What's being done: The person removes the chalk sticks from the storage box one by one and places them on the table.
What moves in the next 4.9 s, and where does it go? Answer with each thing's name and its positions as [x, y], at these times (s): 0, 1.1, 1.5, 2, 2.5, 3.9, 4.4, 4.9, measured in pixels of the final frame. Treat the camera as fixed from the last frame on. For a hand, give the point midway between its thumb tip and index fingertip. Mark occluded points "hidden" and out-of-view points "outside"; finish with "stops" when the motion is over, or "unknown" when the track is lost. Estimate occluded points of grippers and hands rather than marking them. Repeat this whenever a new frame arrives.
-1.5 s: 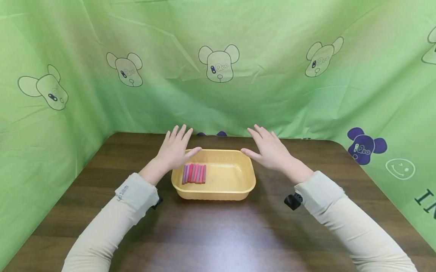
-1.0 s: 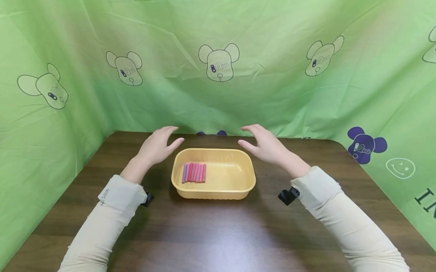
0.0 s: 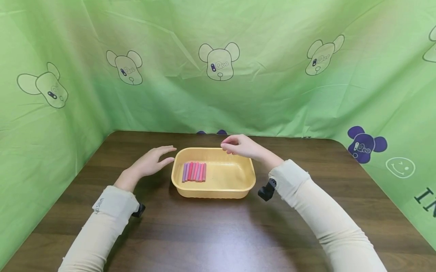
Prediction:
dusty pink chalk stick: [204, 172] [204, 172] [204, 172] [204, 172] [204, 172] [206, 172] [208, 168] [214, 160]
right hand: [233, 146] [222, 152] [218, 156] [217, 163] [217, 169] [218, 172] [220, 168] [227, 160]

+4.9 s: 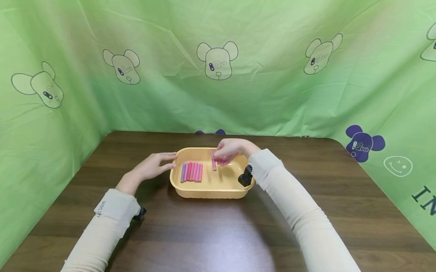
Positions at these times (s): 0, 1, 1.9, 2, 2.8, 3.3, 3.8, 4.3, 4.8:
dusty pink chalk stick: [213, 160] [241, 158] [267, 171] [267, 173] stops
right hand: [226, 160] [255, 158] [280, 172] [281, 175] [280, 177] [275, 166] [256, 157] [233, 158] [222, 162]

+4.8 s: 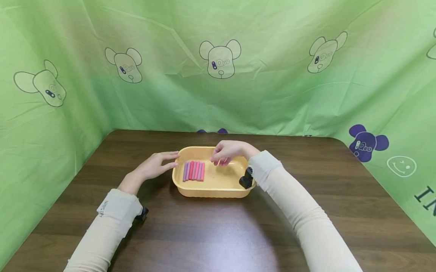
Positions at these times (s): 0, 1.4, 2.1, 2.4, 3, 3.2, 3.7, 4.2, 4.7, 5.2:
bright pink chalk stick: [202, 172] [202, 172] [203, 171] [205, 168] [209, 160] [213, 158] [228, 156] [244, 159] [257, 163] [269, 169]
right hand: [224, 161] [215, 171] [216, 171] [217, 167] [222, 160] [226, 159] [241, 157] [256, 160] [270, 164] [282, 170]

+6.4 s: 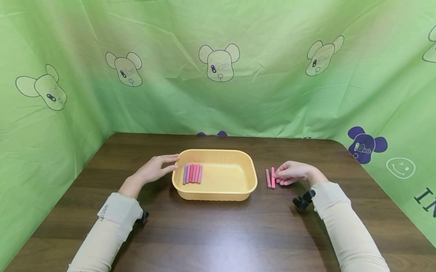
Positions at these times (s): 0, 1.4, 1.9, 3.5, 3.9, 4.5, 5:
right hand: [286, 178] [266, 159] [246, 156] [216, 169] [215, 172] stops

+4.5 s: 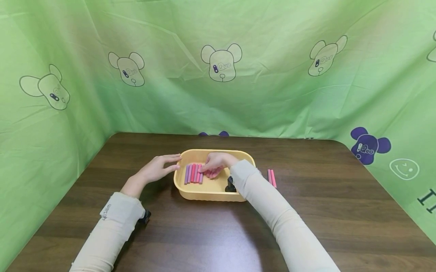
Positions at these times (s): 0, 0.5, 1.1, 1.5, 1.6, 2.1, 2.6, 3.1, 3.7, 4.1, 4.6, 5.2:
lilac chalk stick: [202, 174] [202, 174] [207, 168] [213, 165] [216, 163] [227, 161] [240, 161] [255, 164] [275, 170] [282, 176] [280, 177] [277, 178]
right hand: [214, 173] [215, 173] [219, 168] [227, 165] [229, 164] [240, 161] [254, 162] [269, 165] [288, 171] [295, 177] [293, 178] [291, 179]

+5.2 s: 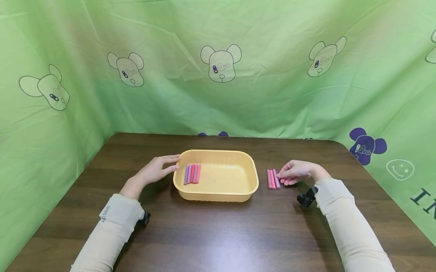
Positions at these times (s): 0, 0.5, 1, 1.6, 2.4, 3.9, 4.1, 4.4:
right hand: [290, 179] [284, 170] [260, 160] [238, 157] [222, 160] [210, 173] stops

